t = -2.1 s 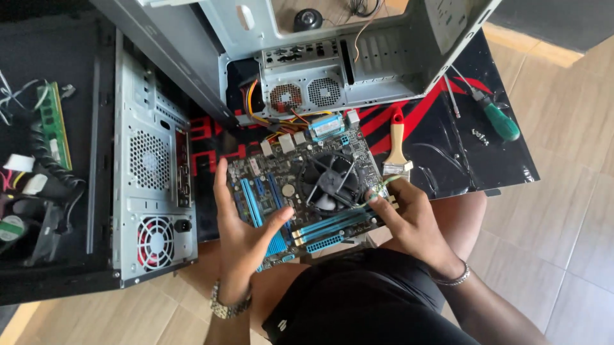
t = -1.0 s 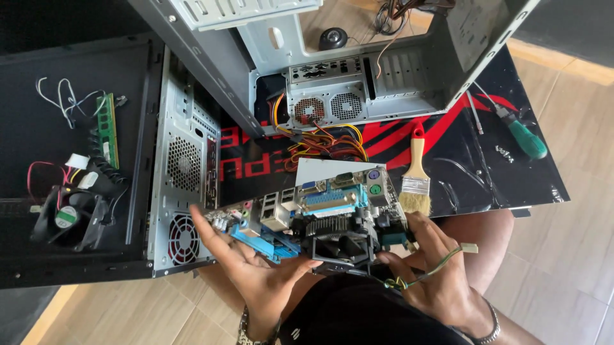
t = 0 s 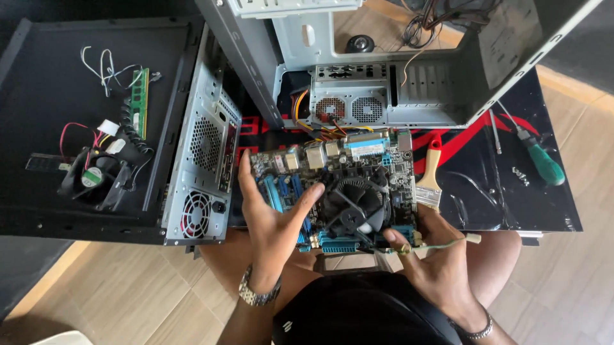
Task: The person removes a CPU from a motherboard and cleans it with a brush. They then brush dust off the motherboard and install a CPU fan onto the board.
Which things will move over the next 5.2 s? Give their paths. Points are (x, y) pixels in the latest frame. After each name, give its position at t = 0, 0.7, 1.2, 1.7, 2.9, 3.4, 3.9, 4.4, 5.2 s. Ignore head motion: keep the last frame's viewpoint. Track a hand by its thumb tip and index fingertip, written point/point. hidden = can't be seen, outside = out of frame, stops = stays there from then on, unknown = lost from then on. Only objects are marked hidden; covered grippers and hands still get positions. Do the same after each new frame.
motherboard with blue slots: (329, 195) (343, 190) (356, 181) (352, 173) (347, 171) (350, 176) (353, 182) (343, 195) (335, 185)
black CPU fan with cable: (355, 204) (360, 194) (371, 188) (369, 182) (365, 181) (366, 185) (369, 188) (363, 184) (363, 184)
left hand: (315, 188)/(244, 153) (337, 168)/(283, 133) (389, 224)/(387, 172) (386, 208)/(384, 168) (383, 207)/(381, 167) (385, 210)/(383, 168) (385, 214)/(385, 168) (282, 178)/(258, 150) (328, 204)/(314, 171)
right hand: (388, 233)/(402, 215) (396, 221)/(420, 239) (445, 191)/(433, 171) (408, 166)/(409, 176) (401, 168)/(394, 166) (404, 174)/(392, 171) (401, 164)/(396, 143) (414, 249)/(425, 223) (412, 203)/(411, 193)

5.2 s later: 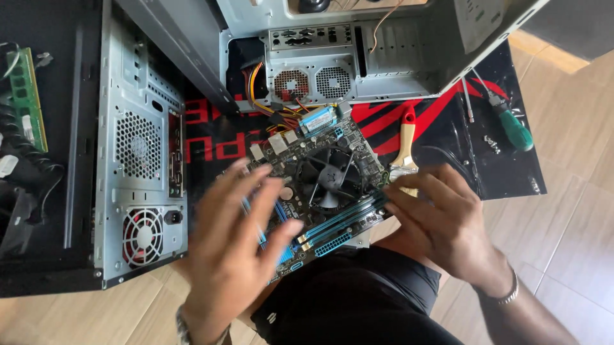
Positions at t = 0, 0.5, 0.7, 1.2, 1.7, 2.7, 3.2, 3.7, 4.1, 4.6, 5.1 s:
motherboard with blue slots: (302, 192) (293, 182) (290, 181) (290, 185) (292, 187) (286, 178) (285, 179) (287, 182) (290, 190) (288, 184) (293, 192)
black CPU fan with cable: (329, 179) (329, 175) (327, 175) (325, 177) (324, 177) (314, 173) (313, 174) (314, 176) (313, 180) (310, 175) (313, 181)
left hand: (296, 221)/(274, 185) (329, 209)/(339, 175) (327, 206)/(338, 174) (325, 208)/(336, 178) (328, 217)/(335, 175) (317, 210)/(304, 211) (321, 211)/(300, 214) (315, 212)/(298, 213) (289, 167)/(282, 166) (286, 166)/(282, 161) (284, 167)/(290, 157)
right hand: (390, 205)/(388, 193) (362, 196)/(381, 194) (359, 195)/(382, 200) (356, 202)/(369, 200) (358, 202)/(370, 201) (328, 195)/(315, 176) stops

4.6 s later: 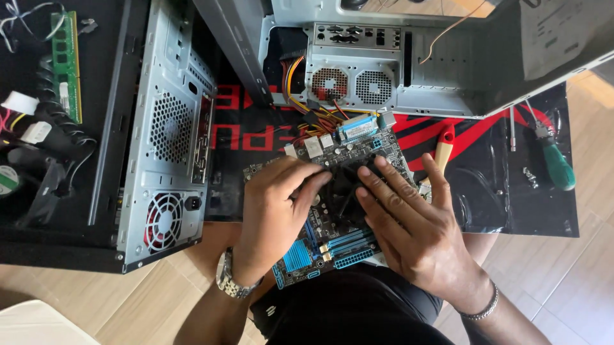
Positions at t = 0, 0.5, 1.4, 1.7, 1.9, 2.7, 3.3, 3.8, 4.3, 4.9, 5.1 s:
motherboard with blue slots: (329, 199) (333, 209) (340, 223) (350, 225) (358, 213) (350, 194) (342, 194) (341, 199) (341, 199) stops
black CPU fan with cable: (352, 192) (355, 199) (362, 210) (379, 211) (383, 206) (377, 189) (369, 189) (369, 193) stops
left hand: (326, 177)/(323, 171) (323, 177)/(331, 168) (314, 188)/(330, 169) (337, 223)/(328, 186) (389, 265)/(394, 209) (392, 239)/(409, 180) (387, 238)/(406, 182) stops
right hand: (368, 217)/(356, 195) (371, 221)/(356, 197) (379, 235)/(363, 206) (464, 226)/(471, 205) (484, 226)/(484, 213) (445, 191)/(442, 174) (446, 200)/(442, 188) (426, 192)/(425, 189) (423, 192)/(425, 191) (432, 194)/(431, 193) (458, 188)/(447, 178)

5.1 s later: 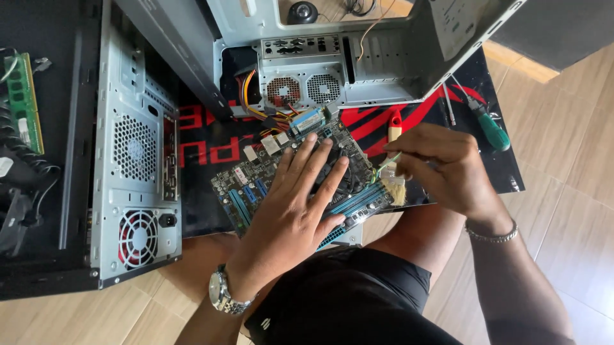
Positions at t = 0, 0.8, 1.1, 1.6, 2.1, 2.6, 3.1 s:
motherboard with blue slots: (299, 187) (289, 177) (285, 175) (281, 176) (283, 176) (284, 175) (291, 179)
black CPU fan with cable: (323, 175) (316, 171) (314, 167) stops
left hand: (346, 215)/(348, 157) (347, 209)/(343, 149) (338, 195)/(340, 150) (326, 188)/(336, 150) (326, 190)/(338, 149) (335, 193)/(337, 149) (341, 200)/(343, 150)
right hand: (397, 153)/(387, 146) (393, 151)/(388, 152) (376, 163)/(374, 157) (366, 156)/(359, 150) (371, 158)/(357, 156) (362, 157)/(353, 155) (404, 144)/(403, 136)

